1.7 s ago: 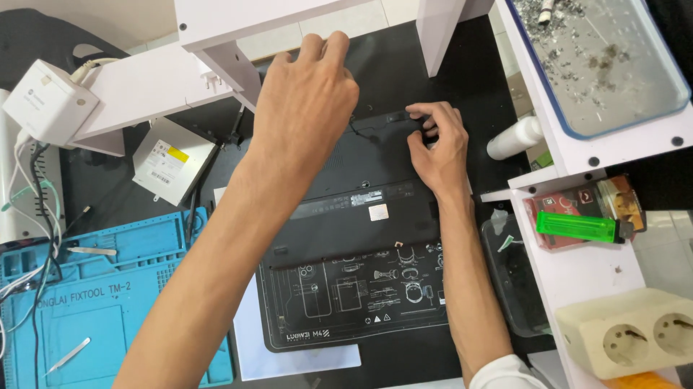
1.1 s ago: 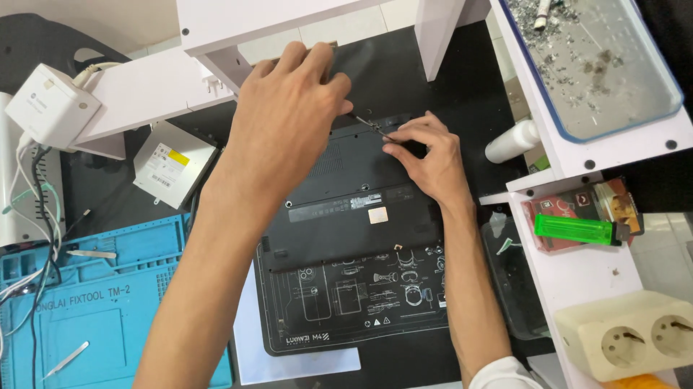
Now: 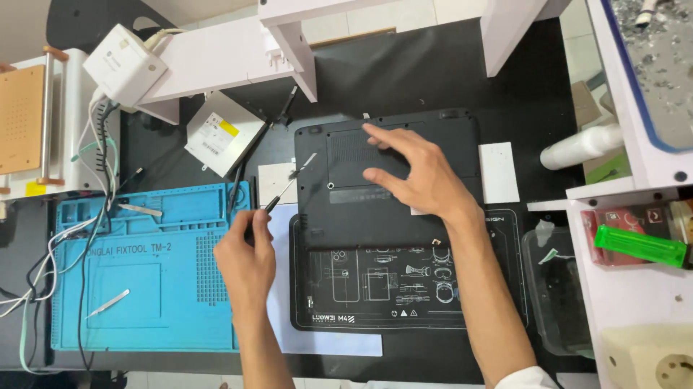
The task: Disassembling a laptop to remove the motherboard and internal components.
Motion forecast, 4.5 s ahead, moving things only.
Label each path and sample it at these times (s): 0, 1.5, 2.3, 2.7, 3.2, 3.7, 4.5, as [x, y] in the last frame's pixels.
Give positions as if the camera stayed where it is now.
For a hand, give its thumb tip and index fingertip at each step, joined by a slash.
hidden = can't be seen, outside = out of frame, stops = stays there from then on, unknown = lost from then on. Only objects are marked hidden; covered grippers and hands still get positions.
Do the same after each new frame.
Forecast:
black-handled screwdriver: [276, 199] [272, 230] stops
thin black pry tool: [235, 191] [235, 191] [229, 197] [232, 202] [232, 212] stops
thin black pry tool: [254, 194] [254, 194] [254, 194] [254, 194] [254, 194] [245, 216] [372, 140]
left hand: [262, 211]/[266, 220] [238, 232]/[234, 231] [222, 218]/[217, 216] [213, 236]/[209, 237] [225, 240]/[222, 244] [247, 239]/[238, 240] [346, 129]/[348, 129]
right hand: [366, 175]/[366, 126] [458, 124]/[454, 112] [459, 123]/[457, 112] [460, 124]/[457, 111] [460, 125]/[457, 114] [462, 124]/[460, 113] [472, 118]/[467, 107]

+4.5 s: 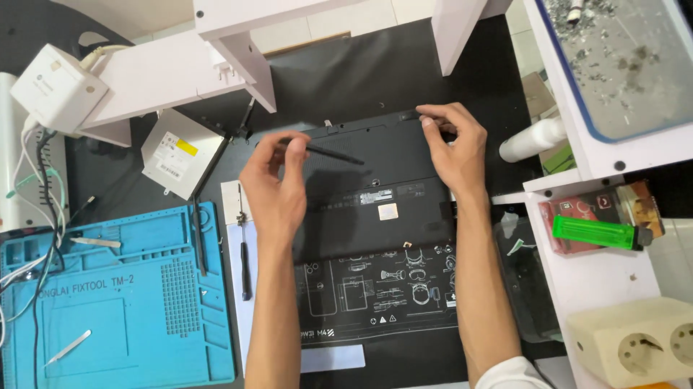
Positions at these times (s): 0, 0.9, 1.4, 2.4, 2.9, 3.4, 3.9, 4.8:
thin black pry tool: [323, 151] [374, 88] [367, 96] [182, 241] [194, 238] stops
left hand: [301, 139]/[304, 139] [363, 45]/[367, 67] [353, 67]/[362, 86] [160, 278]/[159, 283] [264, 251]/[245, 237] [320, 228]/[300, 198] [321, 228]/[301, 198] [358, 165]/[325, 126]
right hand: [427, 118]/[422, 108] [430, 111]/[425, 99] [422, 112]/[423, 106] [425, 120]/[427, 110] [424, 123]/[438, 98] [422, 124]/[437, 103] [426, 113]/[432, 101] [460, 101]/[438, 93]

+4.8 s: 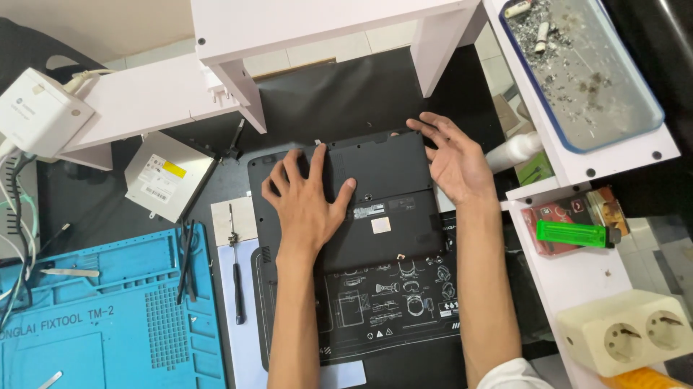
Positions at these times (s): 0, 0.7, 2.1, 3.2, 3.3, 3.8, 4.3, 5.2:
foil-lined black access panel: [355, 169] [356, 170] [341, 138] [353, 116] [354, 116] [337, 122] stops
black laptop bottom case: [346, 205] [346, 205] [346, 205] [346, 205] [346, 205] [346, 205] [351, 205] [353, 219]
red and black laptop body: [346, 205] [346, 205] [346, 205] [346, 205] [346, 205] [346, 205] [352, 205] [353, 218]
left hand: [352, 184]/[319, 148] [364, 166]/[321, 150] [261, 157]/[265, 137] [306, 160]/[295, 142] [313, 162]/[298, 142] [320, 163]/[301, 141] [274, 174]/[255, 154] [263, 180]/[253, 167]
right hand: [445, 122]/[424, 116] [410, 136]/[406, 124] [431, 118]/[423, 104] [414, 140]/[426, 114] [419, 137]/[427, 117] [395, 146]/[407, 113] [407, 145]/[409, 123] [402, 140]/[406, 136]

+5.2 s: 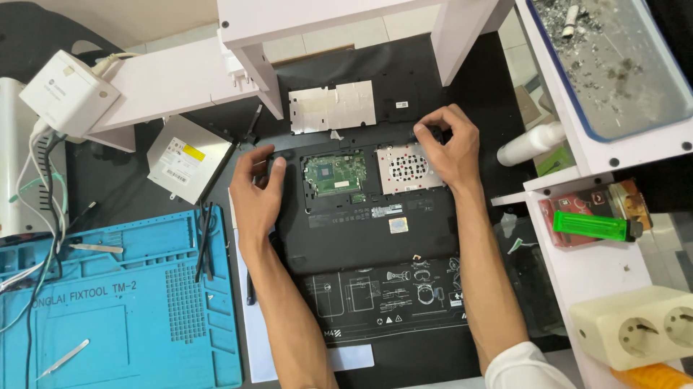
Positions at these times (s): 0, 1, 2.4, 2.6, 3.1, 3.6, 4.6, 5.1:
black laptop bottom case: [366, 205] [358, 213] [353, 241] [358, 240] [362, 241] [365, 241] [361, 246] [364, 239]
red and black laptop body: [366, 205] [361, 234] stops
left hand: [280, 162]/[270, 149] [280, 166]/[278, 156] [276, 186]/[271, 178] [278, 192]/[272, 173] [295, 268]/[272, 248] [290, 273]/[269, 258] [372, 256]/[351, 246] [322, 265]/[284, 241]
right hand: [419, 128]/[424, 124] [411, 134]/[419, 137] [405, 164]/[409, 159] [404, 203]/[408, 182] [418, 265]/[436, 230] [444, 265]/[477, 227] [450, 209]/[457, 206] [455, 223]/[456, 202]

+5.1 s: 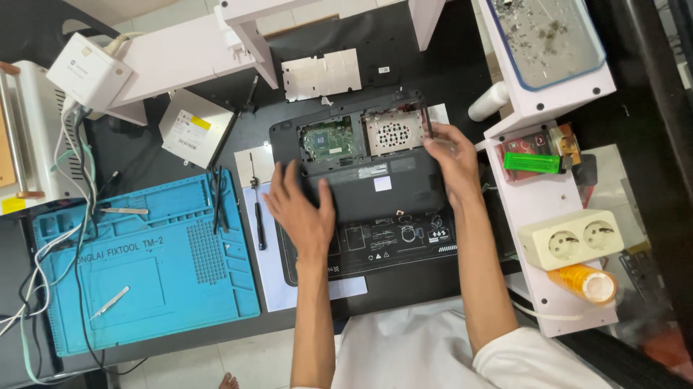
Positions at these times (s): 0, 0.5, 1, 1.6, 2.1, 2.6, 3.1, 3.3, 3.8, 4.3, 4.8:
black laptop bottom case: [355, 163] [353, 153] [321, 149] [336, 164] [365, 162] [365, 101] [352, 52] stops
left hand: [323, 180]/[292, 162] [293, 189]/[269, 176] [267, 176]/[245, 165] [205, 202]/[237, 178] [261, 197]/[264, 166] [276, 154]/[279, 141] [274, 96]/[268, 90] [278, 95]/[269, 89] [277, 128]/[264, 111] [279, 161]/[266, 149] [279, 161]/[268, 152]
right hand: [426, 142]/[427, 127] [417, 164]/[416, 120] [382, 174]/[380, 114] [469, 130]/[444, 117] [455, 124]/[427, 106] [451, 92]/[427, 72] [434, 31]/[415, 25] [430, 30]/[415, 23] [432, 75]/[435, 61] [423, 122]/[436, 96] [420, 127]/[434, 103]

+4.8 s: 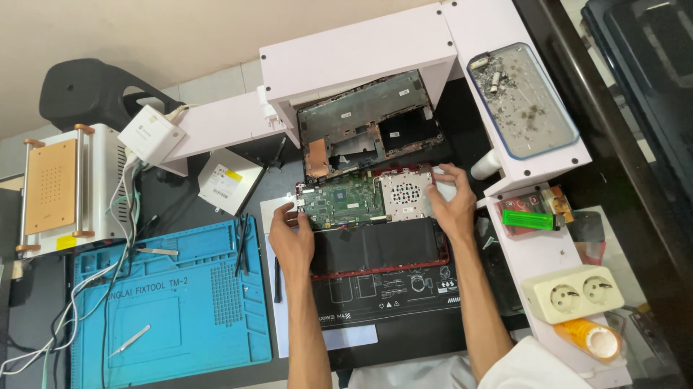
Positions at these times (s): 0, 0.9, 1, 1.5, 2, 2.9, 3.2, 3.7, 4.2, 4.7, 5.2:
left hand: [301, 213]/[292, 204] [305, 220]/[299, 214] [307, 222]/[298, 212] [346, 241]/[342, 229] [345, 242]/[343, 234] [342, 245]/[341, 234] [343, 245]/[341, 236] [344, 243]/[343, 234] [344, 243]/[342, 234] [344, 243]/[344, 235] [346, 244]/[344, 228]
right hand: [430, 187]/[443, 167] [430, 188]/[434, 171] [431, 189]/[434, 172] [395, 220]/[394, 209] [394, 221]/[394, 212] [359, 250]/[355, 226] [359, 248]/[357, 220] [359, 248]/[358, 220] [359, 248]/[359, 217] [359, 250]/[360, 213] [360, 250]/[355, 217]

